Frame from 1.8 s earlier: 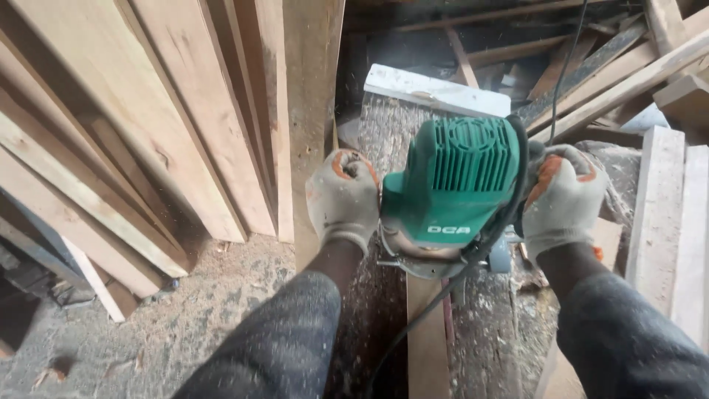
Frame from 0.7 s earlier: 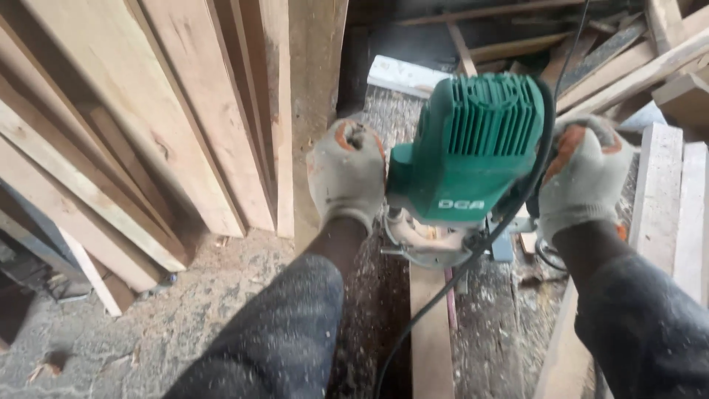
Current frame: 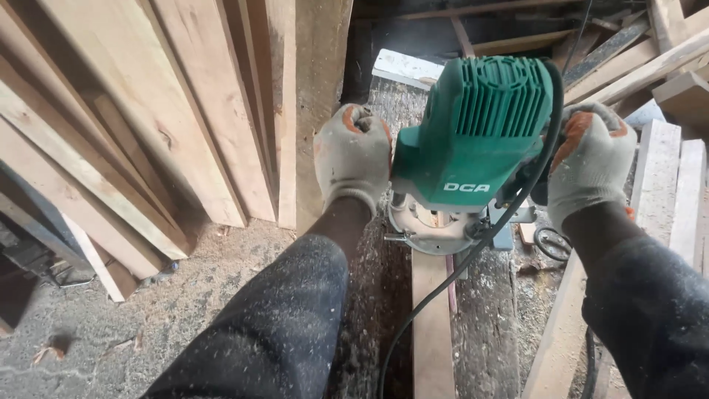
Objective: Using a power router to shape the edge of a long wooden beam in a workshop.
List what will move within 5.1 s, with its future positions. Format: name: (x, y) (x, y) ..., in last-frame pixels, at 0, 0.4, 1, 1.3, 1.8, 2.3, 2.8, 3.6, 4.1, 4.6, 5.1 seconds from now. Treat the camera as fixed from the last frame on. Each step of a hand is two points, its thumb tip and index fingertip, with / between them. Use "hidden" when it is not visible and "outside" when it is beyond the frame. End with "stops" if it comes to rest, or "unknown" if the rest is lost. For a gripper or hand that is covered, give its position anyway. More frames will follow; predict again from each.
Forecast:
green DCA power router: (470, 153) (470, 174) (470, 187) (466, 197) (463, 195) (463, 186) (469, 180) (463, 183) (459, 184) (463, 180) (471, 168)
left hand: (364, 131)/(375, 144) (368, 143)/(365, 162) (358, 160)/(371, 174) (360, 170)/(378, 181) (365, 169)/(384, 173) (364, 161)/(384, 164) (365, 153)/(378, 165) (364, 160)/(385, 164) (358, 152)/(376, 160) (357, 147)/(372, 157) (369, 139)/(385, 140)
right hand: (575, 137)/(573, 128) (577, 154)/(571, 144) (576, 167)/(561, 162) (567, 183)/(565, 182) (563, 180)/(559, 172) (561, 170)/(560, 173) (576, 160)/(578, 160) (562, 172)/(561, 164) (564, 157)/(545, 160) (553, 157)/(561, 138) (580, 145)/(585, 150)

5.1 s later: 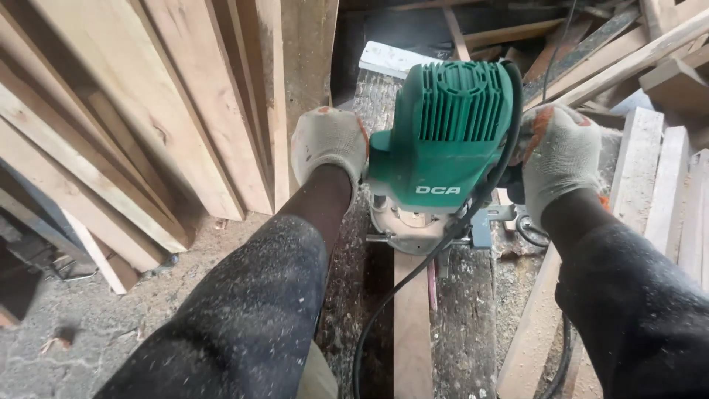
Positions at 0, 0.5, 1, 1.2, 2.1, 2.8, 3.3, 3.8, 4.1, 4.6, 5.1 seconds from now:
green DCA power router: (441, 155) (440, 168) (439, 161) (437, 154) (444, 139) (444, 160) (444, 166) (439, 172) (444, 163) (440, 172) (439, 161)
left hand: (343, 128)/(358, 129) (345, 143)/(360, 151) (346, 139)/(361, 145) (344, 137)/(362, 141) (339, 117)/(350, 130) (337, 136)/(340, 149) (339, 143)/(349, 155) (341, 148)/(351, 159) (341, 134)/(346, 149) (343, 147)/(357, 155) (342, 141)/(358, 150)
right hand: (546, 131)/(549, 136) (531, 149)/(539, 155) (529, 145)/(525, 142) (526, 141)/(531, 143) (547, 120)/(558, 115) (543, 139)/(543, 142) (544, 147)/(544, 149) (532, 155)/(529, 146) (545, 148)/(546, 141) (530, 155)/(532, 152) (532, 144)/(533, 141)

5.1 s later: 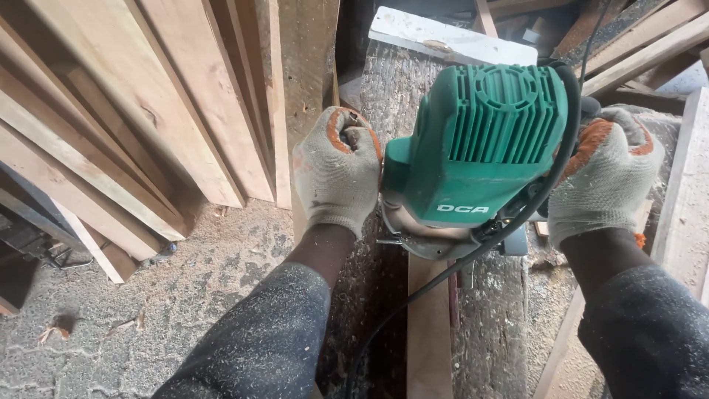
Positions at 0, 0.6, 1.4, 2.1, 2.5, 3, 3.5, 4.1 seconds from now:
green DCA power router: (470, 164) (469, 142) (479, 146) (478, 168) (475, 171) (469, 181) (471, 180) (470, 160)
left hand: (346, 138)/(366, 151) (352, 116)/(370, 118) (353, 112)/(347, 133) (341, 136)/(346, 158) (338, 139)/(355, 156) (345, 150)/(366, 157) (345, 149)/(366, 155) (346, 130)/(364, 138)
right hand: (589, 141)/(595, 138) (592, 119)/(588, 101) (614, 126)/(619, 124) (616, 144)/(605, 137) (611, 145)/(598, 142) (594, 157)/(588, 153) (595, 151)/(586, 148) (593, 136)/(587, 135)

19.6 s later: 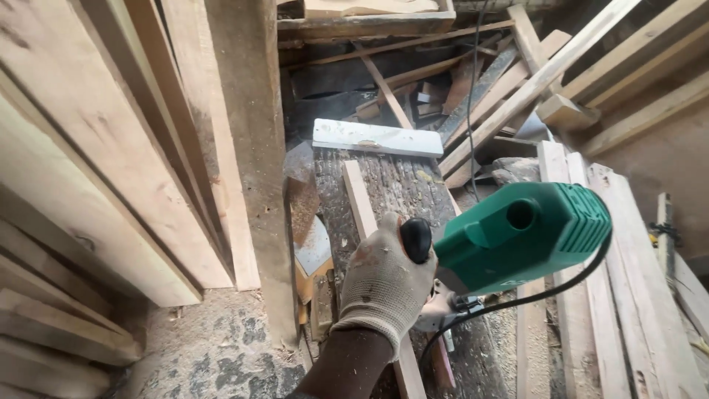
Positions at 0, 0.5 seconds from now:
green DCA power router: (504, 249) (489, 243)

